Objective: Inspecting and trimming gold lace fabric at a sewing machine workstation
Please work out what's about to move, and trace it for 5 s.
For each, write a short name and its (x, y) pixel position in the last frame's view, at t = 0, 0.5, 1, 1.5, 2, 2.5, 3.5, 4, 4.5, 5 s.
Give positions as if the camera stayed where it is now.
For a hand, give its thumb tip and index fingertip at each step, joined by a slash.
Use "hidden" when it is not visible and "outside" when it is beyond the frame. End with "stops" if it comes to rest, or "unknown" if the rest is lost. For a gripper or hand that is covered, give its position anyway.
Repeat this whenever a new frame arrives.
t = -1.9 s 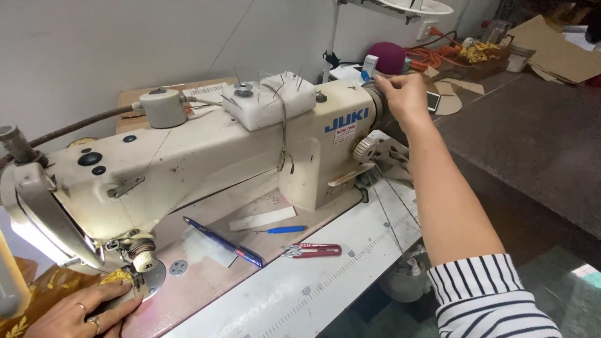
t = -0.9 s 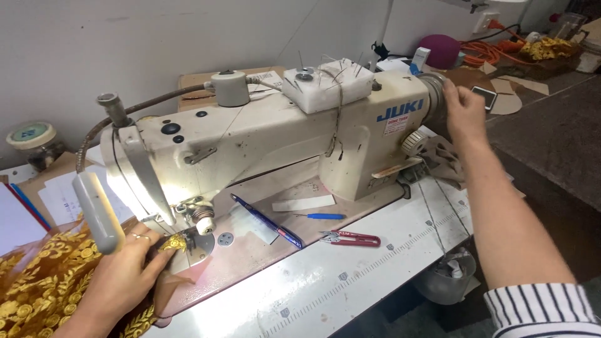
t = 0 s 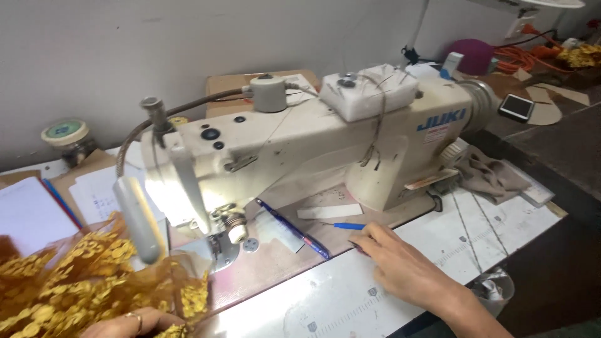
gold embroidered lace fabric: (85, 286) (32, 326) (7, 332) (19, 337) outside outside stops
red thread snips: (360, 248) (229, 311) (234, 305) (275, 267) (288, 285) (327, 275) (313, 284) (382, 275) stops
loose thread scrap: hidden hidden hidden hidden hidden (301, 307) (275, 296) (307, 290) (338, 285) (499, 280)
left hand: outside/(191, 320) outside/(198, 324) outside (186, 293)/(175, 299) (191, 317)/(184, 326) (293, 319)/(290, 297) (265, 270)/(266, 282) (276, 277)/(257, 295) (267, 278)/(265, 289) (259, 279)/(257, 286)
right hand: (382, 262)/(350, 238) (221, 303)/outside (213, 308)/(220, 327) (264, 279)/(269, 274) (273, 321)/(278, 323) (308, 300)/(316, 312) (281, 297)/(292, 306) (339, 288)/(336, 264) (345, 286)/(345, 287) (506, 287)/(507, 287)

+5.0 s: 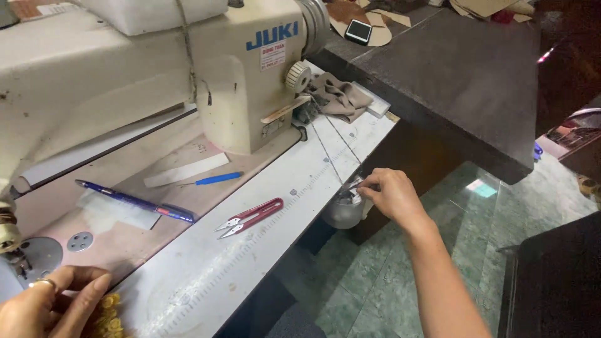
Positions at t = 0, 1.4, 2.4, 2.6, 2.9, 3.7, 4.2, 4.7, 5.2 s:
gold embroidered lace fabric: (105, 317) outside outside outside outside outside outside outside outside
loose thread scrap: (353, 188) (303, 211) stops
left hand: (105, 278)/(107, 287) outside unknown
right hand: (358, 192)/(359, 192) (13, 324)/(18, 327) (20, 324)/(17, 248) (25, 337)/outside outside (20, 335)/outside (12, 337)/outside outside outside

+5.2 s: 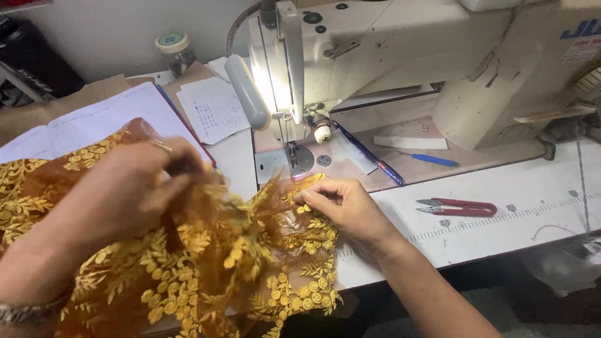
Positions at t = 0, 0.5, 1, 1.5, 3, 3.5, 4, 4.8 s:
gold embroidered lace fabric: (174, 244) (176, 261) (180, 256) (192, 271) (190, 265) (194, 274) (204, 286) (205, 282)
left hand: (192, 183)/(196, 189) (216, 219)/(228, 221) (236, 210)/(232, 214) (260, 230)/(259, 233) (263, 213)/(268, 208) (269, 241)/(264, 230) (256, 247)/(252, 245) (259, 233)/(258, 243)
right hand: (302, 195)/(294, 203) (300, 197)/(293, 208) (311, 204)/(291, 188) (300, 201)/(288, 204) (303, 201)/(286, 177) (300, 201)/(288, 186) (298, 199)/(288, 186) (307, 194)/(283, 187)

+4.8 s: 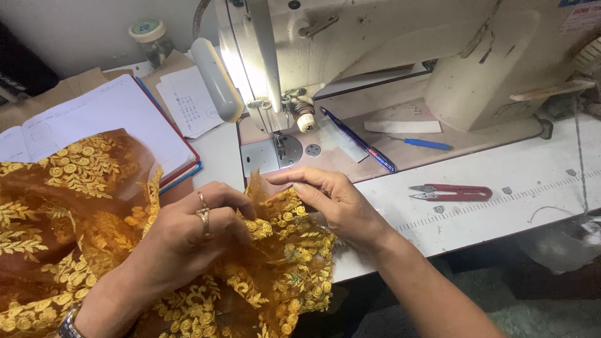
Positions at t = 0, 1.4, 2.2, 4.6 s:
gold embroidered lace fabric: (188, 286) (195, 287) (197, 279) outside
left hand: (245, 231)/(244, 242) (254, 225)/(251, 227) (264, 218)/(263, 206) unknown
right hand: (293, 187)/(268, 180) (285, 197)/(268, 187) (285, 204)/(266, 183) outside

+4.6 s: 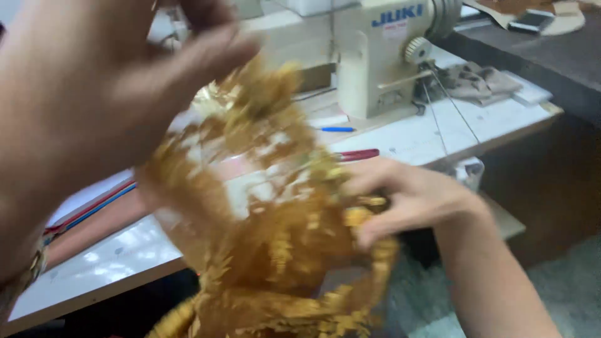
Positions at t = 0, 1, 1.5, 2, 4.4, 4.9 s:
gold embroidered lace fabric: (268, 221) (249, 276) (248, 277) (250, 279) (232, 283) (249, 282)
right hand: (367, 245)/(361, 223) (336, 302)/(333, 293) (334, 305)/(327, 294) (349, 282)/(355, 278) (312, 275)/(314, 273) (331, 266)/(334, 263)

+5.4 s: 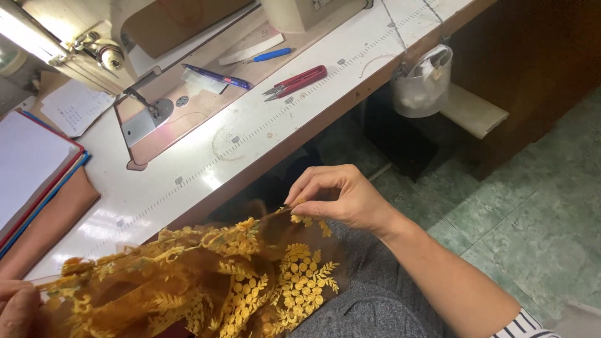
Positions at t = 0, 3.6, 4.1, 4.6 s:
gold embroidered lace fabric: (183, 282) (176, 297) (179, 293) (184, 296)
right hand: (292, 213)/(293, 211) (292, 245)/(295, 234) (293, 232)/(289, 226) (295, 215)/(303, 215)

